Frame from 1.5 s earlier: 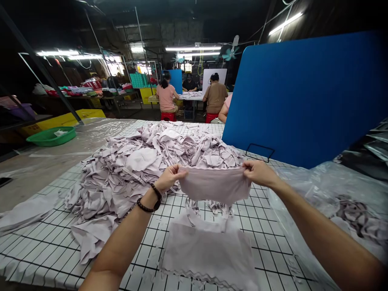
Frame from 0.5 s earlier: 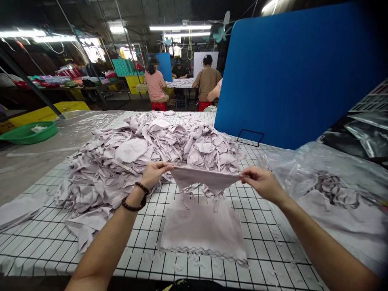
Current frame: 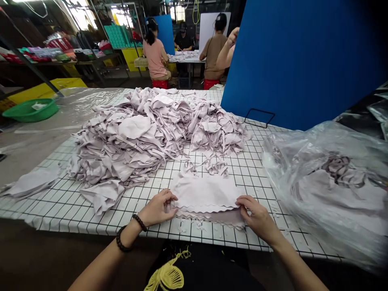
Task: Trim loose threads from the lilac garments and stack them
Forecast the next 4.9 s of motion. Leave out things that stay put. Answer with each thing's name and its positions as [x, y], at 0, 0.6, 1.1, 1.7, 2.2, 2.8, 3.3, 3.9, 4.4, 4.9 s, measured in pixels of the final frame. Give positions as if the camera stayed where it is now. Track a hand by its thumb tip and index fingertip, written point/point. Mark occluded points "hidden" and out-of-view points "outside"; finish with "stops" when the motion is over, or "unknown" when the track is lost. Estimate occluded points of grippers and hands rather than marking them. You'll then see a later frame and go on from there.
lilac camisole with scalloped hem: [207, 194] [206, 196] [204, 193] [200, 190] [201, 191] [199, 191] [201, 192] [205, 195] [208, 193] [206, 195]
left hand: [176, 208]/[178, 201] [178, 196]/[175, 197] [177, 187]/[172, 188] [171, 182]/[169, 187] unknown
right hand: [243, 206]/[235, 204] [237, 196]/[240, 196] [232, 196]/[235, 198] [231, 195]/[235, 198] [226, 196]/[231, 193] [225, 189]/[228, 186] [233, 188]/[235, 189] [239, 199]/[240, 201] [237, 174]/[233, 172] [225, 152]/[223, 154]

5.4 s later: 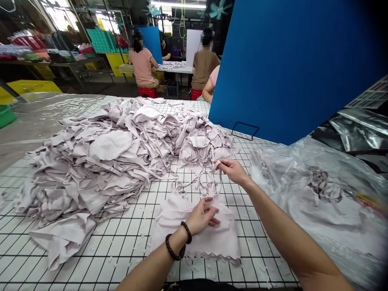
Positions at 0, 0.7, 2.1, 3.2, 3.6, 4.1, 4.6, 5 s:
left hand: [217, 207]/[212, 199] [218, 211]/[216, 217] [209, 218]/[205, 217] [208, 218]/[206, 218] [207, 219]/[206, 220] [208, 217]/[206, 218] [210, 214]/[208, 214] [210, 217]/[207, 208]
right hand: [218, 164]/[214, 166] [219, 214]/[211, 210] [211, 212]/[212, 215] [211, 215]/[212, 215] [214, 218]/[212, 218] [216, 217]/[214, 217] [221, 195]/[215, 196] [217, 182]/[217, 182]

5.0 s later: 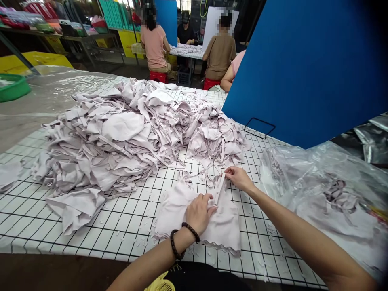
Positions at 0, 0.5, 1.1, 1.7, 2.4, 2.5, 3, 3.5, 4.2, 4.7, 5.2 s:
left hand: [215, 208]/[212, 200] [189, 189]/[190, 185] [185, 186]/[186, 183] [181, 175]/[188, 173] [184, 179]/[188, 181] [188, 192]/[186, 190] [187, 203]/[184, 200] [188, 202]/[183, 201] [187, 202]/[182, 202] [187, 202]/[183, 202] [183, 205]/[183, 190]
right hand: [224, 176]/[224, 176] [191, 177]/[188, 174] [205, 151]/[204, 150] [196, 198]/[186, 200] [190, 191]/[192, 193] [190, 190]/[194, 193] [185, 197]/[187, 197] [186, 199]/[188, 200] [185, 199]/[188, 201] [187, 201]/[189, 203] [197, 191]/[196, 184]

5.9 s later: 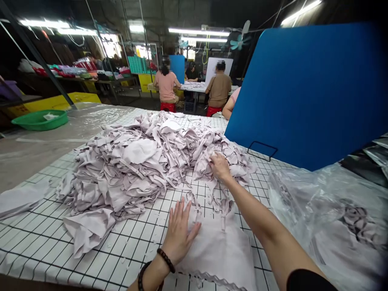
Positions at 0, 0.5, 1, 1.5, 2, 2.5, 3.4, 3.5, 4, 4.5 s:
lilac camisole with scalloped hem: [212, 162] [222, 162] [215, 203] [213, 203] [225, 187] [221, 183] [213, 188] [217, 190] [215, 196] [233, 157]
left hand: [196, 224]/[191, 202] [228, 174]/[218, 163] [210, 185]/[206, 183] [201, 178]/[203, 178] [215, 177]/[217, 176] [217, 158]/[214, 164] [233, 148]/[224, 156] [232, 148]/[227, 155] [226, 162]/[226, 163] [199, 166]/[194, 165]
right hand: [209, 161]/[210, 157] [229, 149]/[229, 156] [228, 224]/[228, 226] [205, 184]/[209, 190] [231, 158]/[229, 158] [241, 157]/[239, 158] [231, 157]/[234, 151] [222, 164]/[228, 157] [226, 155]/[229, 158] [265, 130]/[266, 133]

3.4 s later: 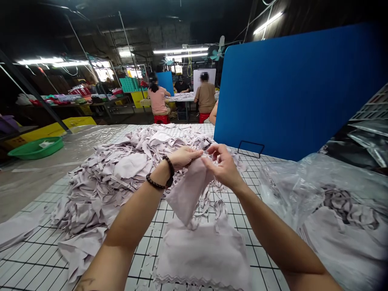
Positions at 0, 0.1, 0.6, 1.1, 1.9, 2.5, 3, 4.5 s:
lilac camisole with scalloped hem: [190, 191] [194, 192] [194, 198] [209, 160] [213, 173] [208, 167] [208, 163] [206, 250]
left hand: [206, 152]/[201, 160] [206, 152]/[204, 158] [202, 165]/[204, 166] [182, 172]/[177, 172] [192, 186]/[188, 178] [179, 169]/[179, 166] [181, 147]/[181, 151] [212, 246]/[219, 242]
right hand: [203, 160]/[206, 154] [197, 168]/[202, 160] [201, 159]/[205, 161] [233, 132]/[236, 134] [236, 127]/[239, 126] [244, 138]/[246, 139] [238, 152]/[242, 150] [240, 209]/[234, 201]

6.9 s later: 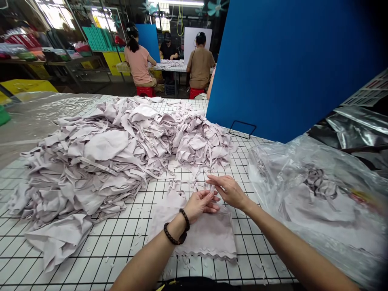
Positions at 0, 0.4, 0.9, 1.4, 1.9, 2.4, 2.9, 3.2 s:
left hand: [214, 193]/[216, 194] [217, 197]/[219, 205] [211, 197]/[211, 191] [207, 215]/[202, 210] [208, 213]/[205, 212] stops
right hand: [216, 185]/[208, 176] [218, 200]/[207, 194] [216, 195]/[217, 200] [213, 204]/[211, 205] [213, 208]/[212, 211] [212, 208]/[210, 211] [210, 210]/[208, 210] [209, 208]/[207, 209]

